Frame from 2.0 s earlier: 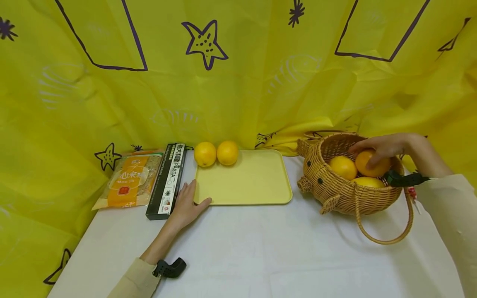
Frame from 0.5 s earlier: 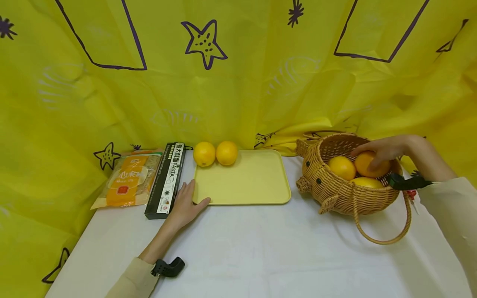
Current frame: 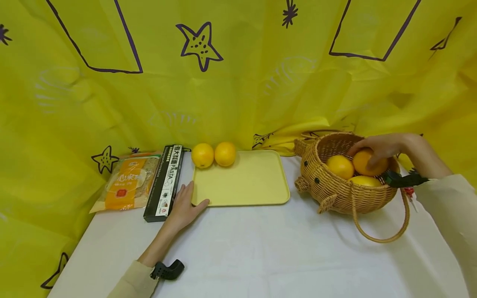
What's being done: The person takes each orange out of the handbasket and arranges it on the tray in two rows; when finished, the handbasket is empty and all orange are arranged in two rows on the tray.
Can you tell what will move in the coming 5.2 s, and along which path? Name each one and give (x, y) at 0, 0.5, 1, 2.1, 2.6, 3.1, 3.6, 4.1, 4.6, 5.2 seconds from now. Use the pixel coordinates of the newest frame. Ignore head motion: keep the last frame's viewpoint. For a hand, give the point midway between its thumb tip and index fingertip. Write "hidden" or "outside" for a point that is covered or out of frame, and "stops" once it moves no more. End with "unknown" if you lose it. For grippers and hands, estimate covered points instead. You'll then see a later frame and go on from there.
orange: (369, 163) (369, 163) (368, 163) (357, 149) (356, 138) (297, 145) (265, 147) (264, 144) (263, 143) (258, 149)
right hand: (362, 162) (361, 162) (362, 162) (361, 141) (367, 127) (312, 136) (278, 140) (278, 138) (278, 138) (271, 144)

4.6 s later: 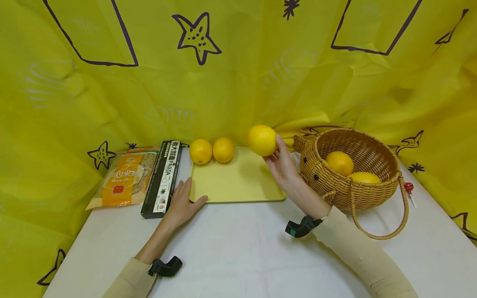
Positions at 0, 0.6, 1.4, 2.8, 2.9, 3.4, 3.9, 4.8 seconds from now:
orange: (262, 140) (257, 146) (261, 147) (251, 145) (251, 144) (246, 150) stops
right hand: (278, 135) (271, 140) (271, 141) (255, 139) (254, 139) (249, 144) (250, 144) (253, 137)

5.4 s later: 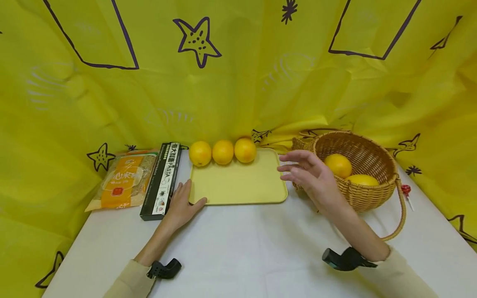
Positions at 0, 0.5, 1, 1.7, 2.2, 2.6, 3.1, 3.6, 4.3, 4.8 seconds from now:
orange: (338, 166) (338, 166) (338, 166) (338, 166) (338, 166) (339, 166) (338, 166) (338, 166) (338, 165) (352, 142)
right hand: (293, 162) (358, 125) (348, 113) (337, 141) (334, 150) (333, 160) (335, 163) (336, 163) (337, 161) (355, 139)

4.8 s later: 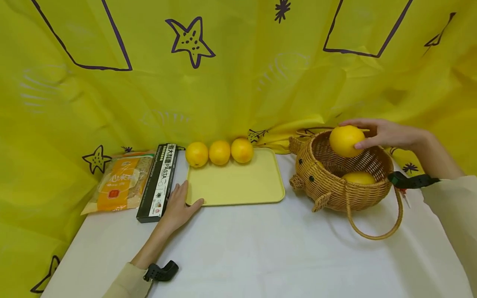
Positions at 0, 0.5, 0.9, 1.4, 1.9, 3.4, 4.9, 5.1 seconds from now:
orange: (347, 141) (310, 144) (286, 148) (275, 152) (274, 144) (264, 148) stops
right hand: (351, 137) (319, 137) (295, 142) (281, 143) (279, 134) (266, 142) (270, 140) (272, 140)

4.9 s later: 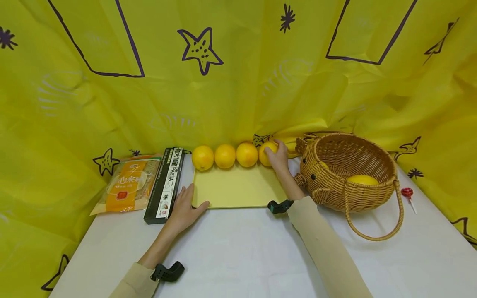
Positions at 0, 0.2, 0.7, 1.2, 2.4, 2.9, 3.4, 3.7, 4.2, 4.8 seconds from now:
right hand: (274, 144) (277, 144) (290, 129) (344, 114) (336, 139) (328, 148) (322, 150) (320, 154) (318, 159) (316, 163)

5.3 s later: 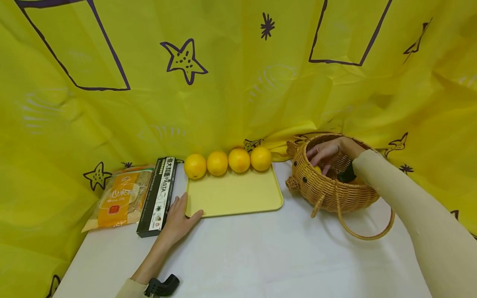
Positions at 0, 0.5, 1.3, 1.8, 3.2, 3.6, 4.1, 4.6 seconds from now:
orange: (317, 171) (317, 170) (336, 141) (320, 134) (262, 186) (248, 185) (226, 181) (223, 182)
right hand: (308, 166) (309, 165) (341, 132) (337, 124) (271, 178) (256, 179) (233, 175) (227, 176)

